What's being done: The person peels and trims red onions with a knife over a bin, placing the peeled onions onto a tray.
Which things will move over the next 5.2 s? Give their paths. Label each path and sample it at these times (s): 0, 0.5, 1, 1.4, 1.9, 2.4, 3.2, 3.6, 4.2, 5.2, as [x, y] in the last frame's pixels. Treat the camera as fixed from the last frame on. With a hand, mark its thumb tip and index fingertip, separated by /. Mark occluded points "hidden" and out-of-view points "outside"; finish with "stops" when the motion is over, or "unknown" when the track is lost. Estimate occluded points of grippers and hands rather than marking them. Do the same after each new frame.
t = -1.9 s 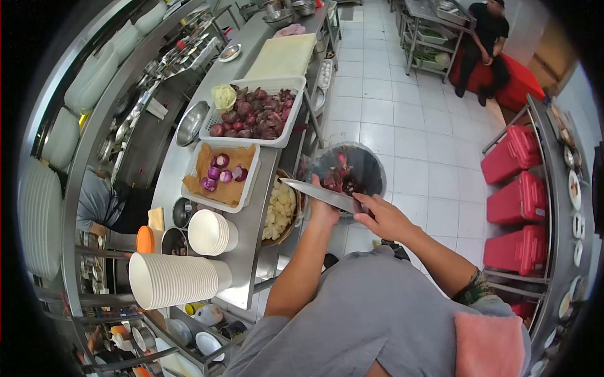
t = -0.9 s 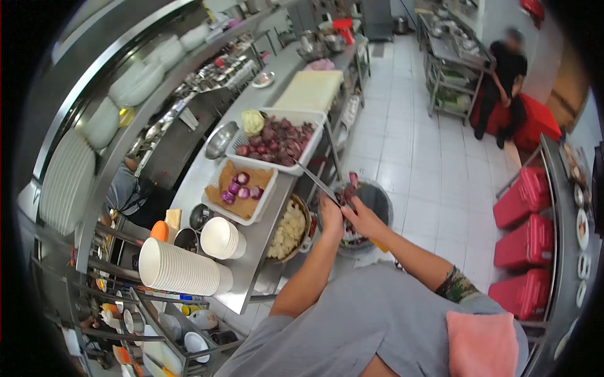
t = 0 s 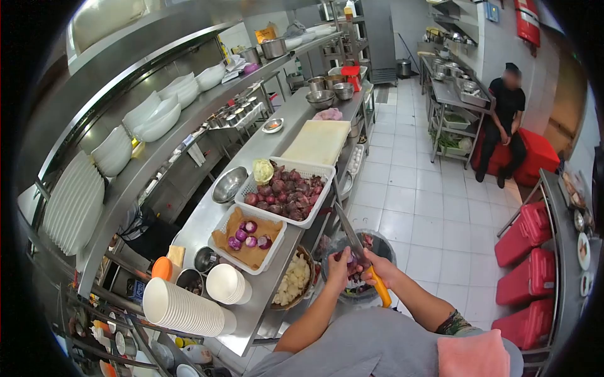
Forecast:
chef's knife with orange handle: [359, 251] [361, 253] [350, 271] [350, 271] [342, 254] [356, 248] [372, 253] [384, 255] [400, 255] [394, 262]
red onion: [350, 259] [334, 263] [333, 258] [332, 256] [349, 260] [347, 259] [268, 278] [311, 309] [319, 296] [329, 154]
white paper-lined tray of peeled onions: [247, 238] [247, 238] [247, 238] [247, 238] [247, 238] [247, 238] [251, 240] [289, 258] [318, 216] [305, 141]
left hand: [342, 247]/[348, 251] [324, 251]/[336, 257] [320, 251]/[335, 254] [322, 250]/[334, 253] [338, 254]/[348, 257] [337, 245]/[348, 251] [257, 266]/[263, 266] [296, 297]/[302, 294] [309, 270]/[315, 272] [315, 151]/[321, 153]
right hand: [367, 247]/[359, 261] [363, 247]/[361, 258] [357, 280]/[359, 264] [357, 281]/[359, 264] [352, 264]/[353, 252] [364, 249]/[361, 258] [376, 252]/[378, 263] [388, 257]/[387, 264] [406, 256]/[401, 265] [398, 269]/[392, 275]

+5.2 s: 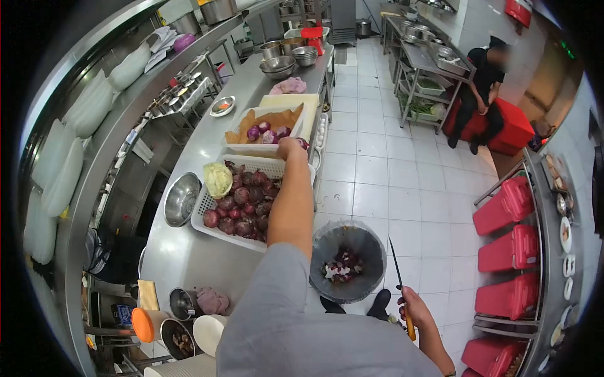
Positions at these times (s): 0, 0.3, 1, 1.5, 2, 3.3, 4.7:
chef's knife with orange handle: [399, 279] [399, 281] [403, 275] [377, 316] [345, 324] [339, 302] [367, 302]
red onion: [301, 144] [296, 145] [353, 289] [355, 299] [338, 305] [340, 297] [359, 295]
left hand: [283, 142]/[289, 143] [280, 133]/[290, 138] [342, 274]/[349, 279] [344, 296]/[351, 296] [330, 299]/[335, 300] [330, 292]/[334, 289] [349, 293]/[358, 284]
right hand: [405, 288]/[397, 291] [404, 291]/[397, 293] [412, 288]/[406, 280] [391, 325]/[386, 304] [357, 335]/[353, 312] [353, 315]/[350, 296] [384, 303]/[368, 287]

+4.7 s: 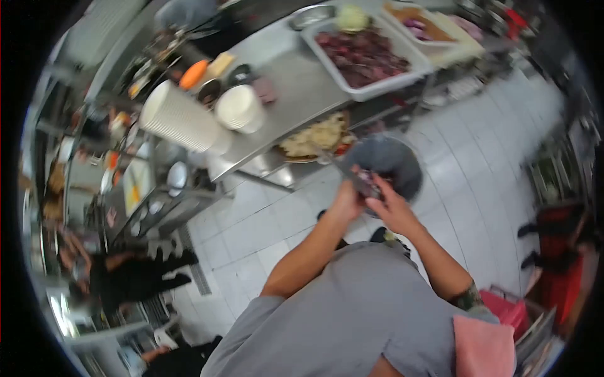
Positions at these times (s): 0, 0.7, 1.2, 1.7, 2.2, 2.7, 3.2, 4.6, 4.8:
chef's knife with orange handle: [361, 185] [369, 176] [376, 172] [386, 168] [378, 174] [381, 174] [395, 177] [398, 174] [412, 164]
red onion: [363, 179] [375, 183] [377, 182] [388, 181] [380, 183] [379, 183] [386, 183] [386, 177] [390, 177]
left hand: [359, 167]/[372, 171] [363, 172]/[374, 177] [364, 169]/[376, 176] [375, 164]/[388, 172] [368, 170]/[381, 176] [366, 168]/[378, 176] [375, 170]/[385, 176] [385, 168]/[387, 160] [390, 175]/[392, 162]
right hand: [370, 202]/[376, 176] [382, 193]/[381, 176] [389, 189]/[381, 174] [404, 191]/[396, 175] [396, 195]/[391, 176] [395, 194]/[388, 177] [408, 188]/[396, 178] [409, 190]/[403, 172] [421, 180]/[412, 167]

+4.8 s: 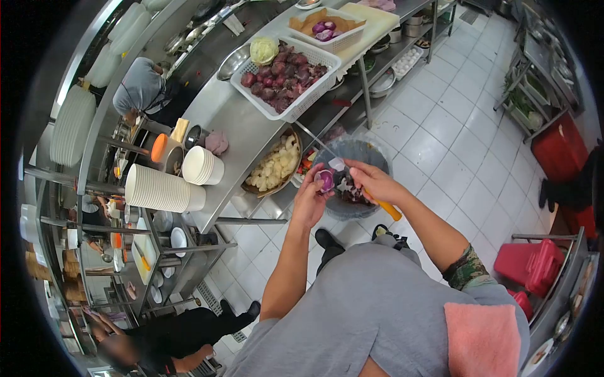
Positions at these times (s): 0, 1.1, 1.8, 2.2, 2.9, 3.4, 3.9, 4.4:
chef's knife with orange handle: [340, 160] [339, 158] [320, 168] [316, 163] [360, 148] [443, 115] [455, 53] [374, 14]
red onion: [324, 180] [325, 173] [320, 172] [310, 169] [330, 195] [337, 68] [327, 27] [260, 28]
white paper-lined tray of peeled onions: [327, 28] [327, 28] [327, 28] [327, 28] [327, 28] [327, 28] [324, 25] [257, 27]
left hand: [321, 178]/[323, 166] [334, 173]/[326, 163] [325, 175]/[320, 161] [317, 172]/[312, 160] [325, 191]/[324, 191] [346, 60]/[337, 65] [341, 27]/[342, 32] [269, 35]/[266, 41]
right hand: [350, 171]/[344, 162] [351, 167]/[345, 158] [334, 175]/[331, 164] [325, 170]/[323, 161] [365, 147]/[368, 145] [449, 114]/[449, 116] [460, 57]/[458, 46] [382, 19]/[377, 4]

